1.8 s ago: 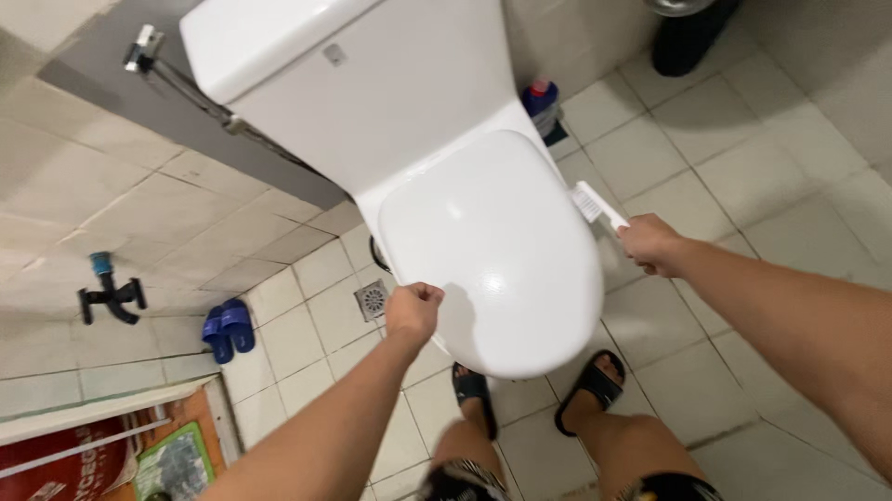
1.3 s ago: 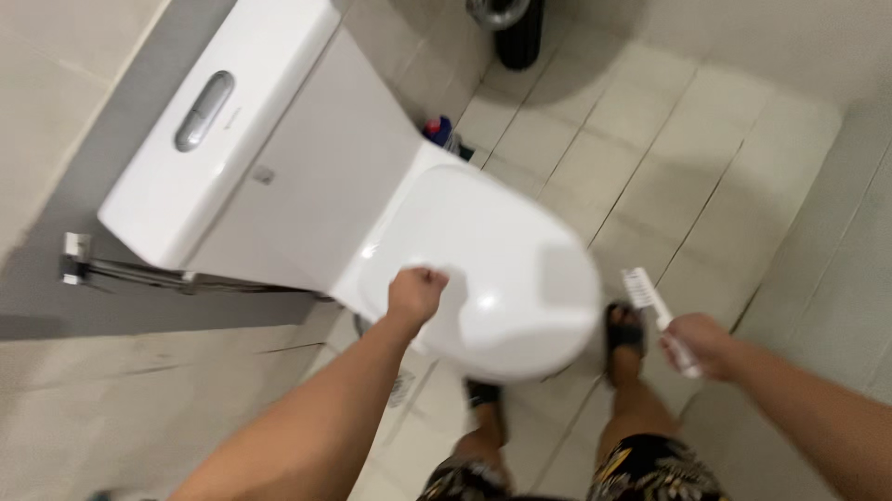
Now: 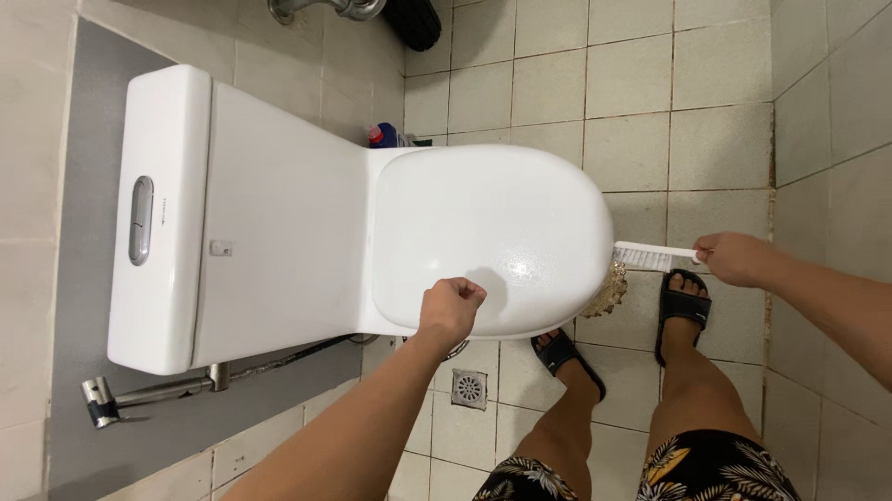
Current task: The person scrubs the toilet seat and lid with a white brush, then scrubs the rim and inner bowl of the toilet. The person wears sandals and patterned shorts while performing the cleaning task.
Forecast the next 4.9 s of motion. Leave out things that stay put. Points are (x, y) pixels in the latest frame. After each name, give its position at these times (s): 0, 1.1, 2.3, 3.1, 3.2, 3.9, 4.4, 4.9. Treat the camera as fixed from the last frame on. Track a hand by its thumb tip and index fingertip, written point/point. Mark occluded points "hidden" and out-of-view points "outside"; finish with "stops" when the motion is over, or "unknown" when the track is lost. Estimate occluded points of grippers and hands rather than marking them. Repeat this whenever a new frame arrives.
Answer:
white scrub brush: (675, 253) (651, 225) (647, 222) (655, 215) (657, 207) (525, 164) (465, 175) (413, 125)
white toilet lid: (491, 241) (491, 241) (491, 241) (491, 241) (492, 234) (392, 263) (354, 297) (321, 260)
left hand: (481, 293)/(480, 300) (491, 292)/(489, 300) (482, 284)/(480, 294) (462, 296)/(461, 302) (447, 293)/(446, 297) (305, 436)/(308, 433) (282, 471)/(289, 466) (241, 454)/(252, 450)
right hand: (700, 251)/(699, 254) (654, 237)/(654, 232) (650, 227)/(647, 240) (656, 219)/(654, 237) (656, 213)/(652, 227) (527, 167)/(530, 183) (468, 170)/(472, 192) (405, 121)/(412, 144)

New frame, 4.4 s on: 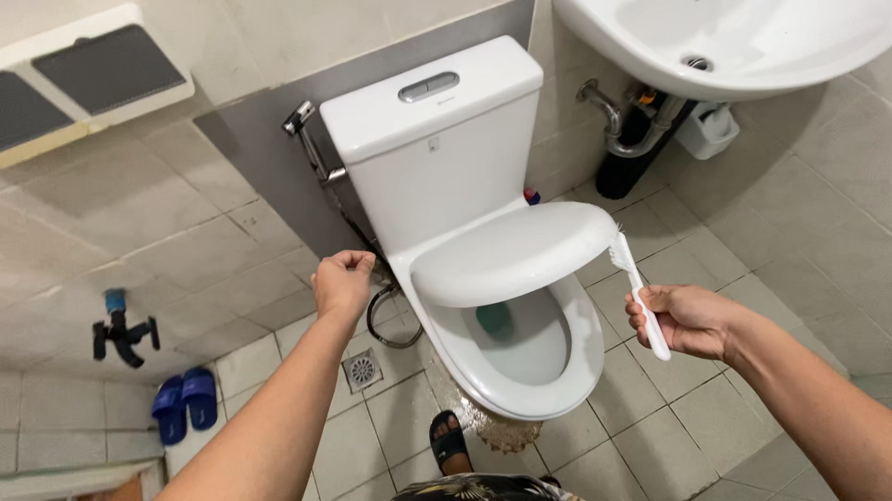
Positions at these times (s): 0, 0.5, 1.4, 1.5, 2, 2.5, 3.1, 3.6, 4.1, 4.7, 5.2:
white scrub brush: (638, 292) (655, 247) (621, 157) (617, 146) (596, 98) (572, 83) (578, 78) (574, 73) (555, 26) (580, 98) (552, 151)
white toilet lid: (513, 255) (533, 214) (569, 146) (566, 141) (559, 124) (549, 120) (554, 112) (513, 124) stops
left hand: (370, 257)/(369, 260) (373, 224)/(372, 230) (384, 240)/(381, 248) (378, 233)/(375, 242) (366, 215)/(365, 222) (372, 215)/(371, 222) (387, 217)/(388, 225) (414, 229)/(413, 235) (426, 247)/(425, 254) (437, 253)/(437, 257) (444, 260)/(445, 265)
right hand: (642, 293)/(629, 301) (654, 241)/(642, 251) (615, 148)/(610, 162) (612, 138)/(604, 151) (600, 89)/(589, 102) (575, 77)/(568, 84) (579, 71)/(571, 91) (606, 80)/(602, 80) (577, 20)/(585, 14) (601, 90)/(618, 90) (581, 148)/(594, 151)

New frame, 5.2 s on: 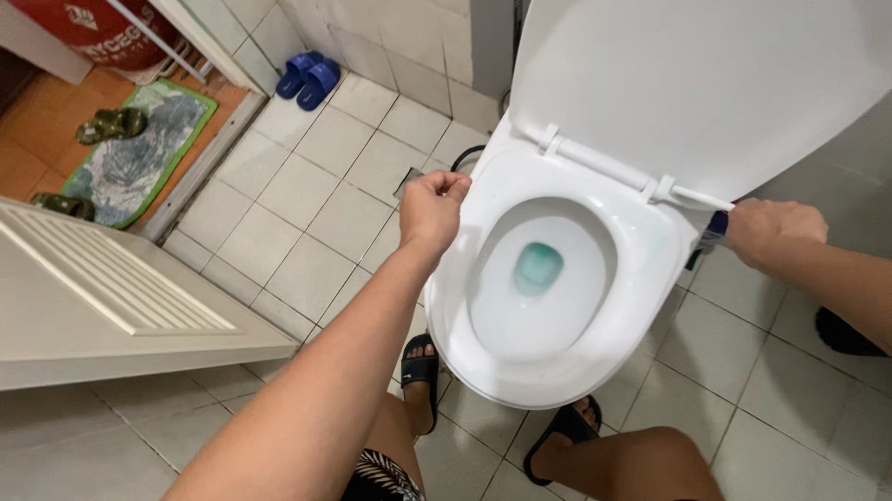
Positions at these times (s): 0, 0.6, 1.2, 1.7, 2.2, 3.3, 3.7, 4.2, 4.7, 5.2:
white scrub brush: (715, 202) (799, 135) (800, 123) (708, 203) (736, 166) (809, 79) (778, 173) (759, 112) (795, 24) (676, 80)
left hand: (466, 182)/(466, 188) (481, 188)/(479, 193) (483, 189)/(481, 195) (488, 190)/(488, 195) (492, 192)/(490, 197) (499, 179)/(498, 183) (501, 172)/(499, 177) (510, 114)/(505, 121) (476, 72)/(473, 83) outside
right hand: (750, 230)/(760, 247) (821, 146)/(847, 171) (827, 141)/(851, 162) (744, 224)/(752, 222) (758, 178)/(777, 191) (836, 111)/(846, 107) (802, 197)/(803, 209) (767, 112)/(767, 94) (798, 31)/outside (684, 70)/(677, 54)

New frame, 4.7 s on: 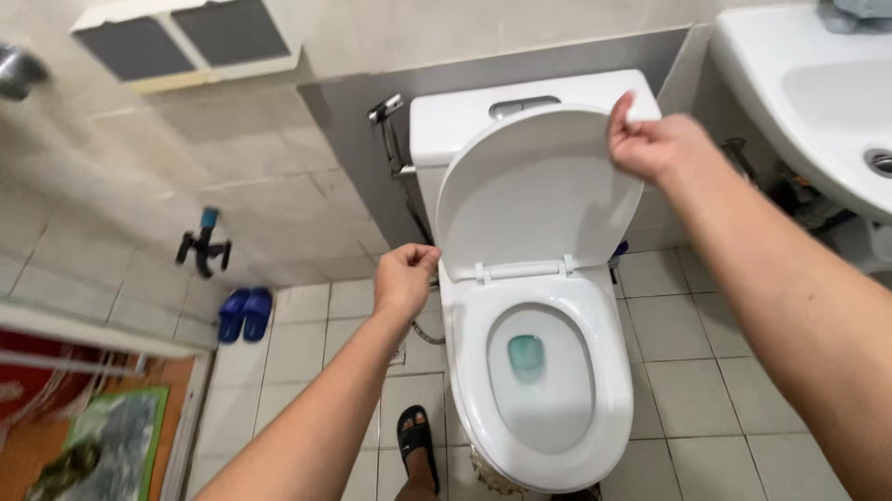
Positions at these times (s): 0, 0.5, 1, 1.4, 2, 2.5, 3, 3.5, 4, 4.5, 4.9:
white scrub brush: (634, 117) (576, 173) (504, 189) (521, 194) (522, 153) (477, 184) (504, 179) (510, 177) (453, 199) (462, 191) (444, 253)
left hand: (436, 247)/(435, 253) (382, 194)/(384, 197) (360, 201)/(361, 207) (353, 206)/(355, 213) (359, 213)/(361, 220) (361, 214)/(363, 220) (364, 213)/(365, 220) (355, 210)/(358, 218) (343, 203)/(345, 210) (338, 183)/(341, 189) (329, 192)/(332, 199)
right hand: (639, 120)/(620, 100) (576, 164)/(564, 156) (504, 183)/(489, 186) (510, 191)/(498, 189) (502, 156)/(482, 159) (475, 183)/(463, 185) (488, 192)/(474, 198) (499, 181)/(485, 192) (439, 202)/(423, 213) (446, 209)/(435, 217) (427, 270)/(433, 277)

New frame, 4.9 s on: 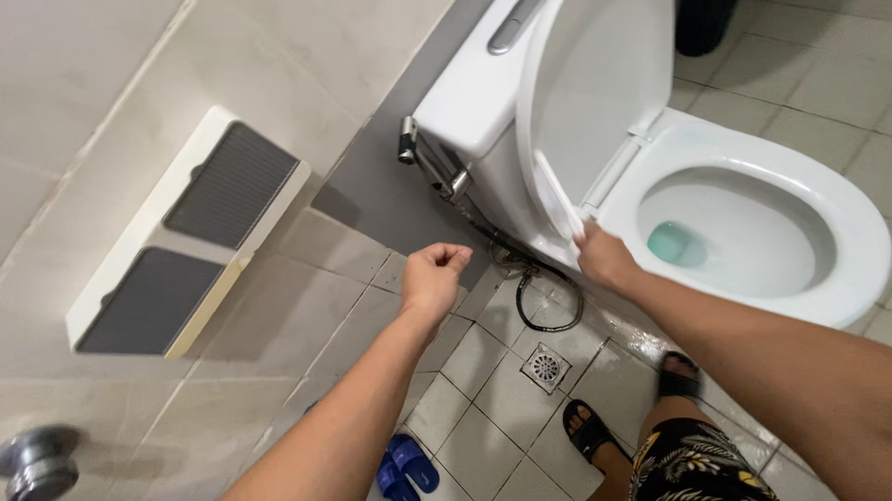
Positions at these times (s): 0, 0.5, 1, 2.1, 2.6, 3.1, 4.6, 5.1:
white scrub brush: (567, 212) (548, 219) (578, 258) (539, 182) (576, 236) (555, 213) (586, 173) (572, 142)
left hand: (465, 251)/(468, 257) (490, 241)/(490, 245) (526, 233)/(526, 238) (505, 247)/(503, 251) (496, 246)/(496, 252) (501, 249)/(500, 254) (571, 201)/(583, 216) (564, 157)/(580, 173)
right hand: (572, 239)/(579, 240) (552, 245)/(553, 248) (589, 286)/(594, 289) (534, 205)/(526, 214) (558, 249)/(559, 263) (543, 229)/(548, 235) (597, 187)/(593, 184) (628, 229)/(620, 239)

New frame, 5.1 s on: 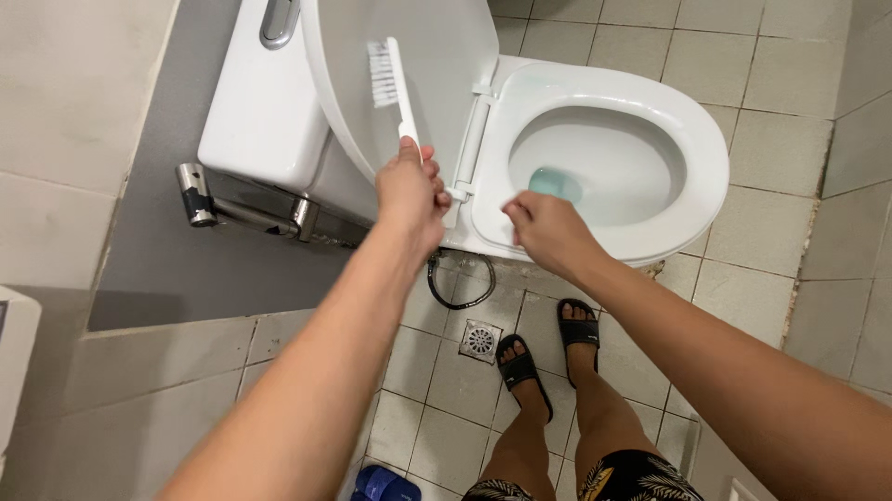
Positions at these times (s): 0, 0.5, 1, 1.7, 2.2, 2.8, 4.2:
white scrub brush: (408, 125) (407, 29) (397, 85) (401, 98) (431, 145) (463, 191) (484, 135)
left hand: (406, 147)/(432, 159) (398, 40)/(429, 47) (390, 107)/(423, 105) (401, 125)/(432, 127) (404, 154)/(428, 156) (363, 244)/(373, 239) (371, 239)/(388, 242)
right hand: (508, 207)/(505, 218) (518, 247)/(521, 260) (524, 247)/(526, 260) (439, 154)/(429, 162) (420, 157)/(414, 170) (462, 228)/(477, 222) (483, 153)/(487, 163)

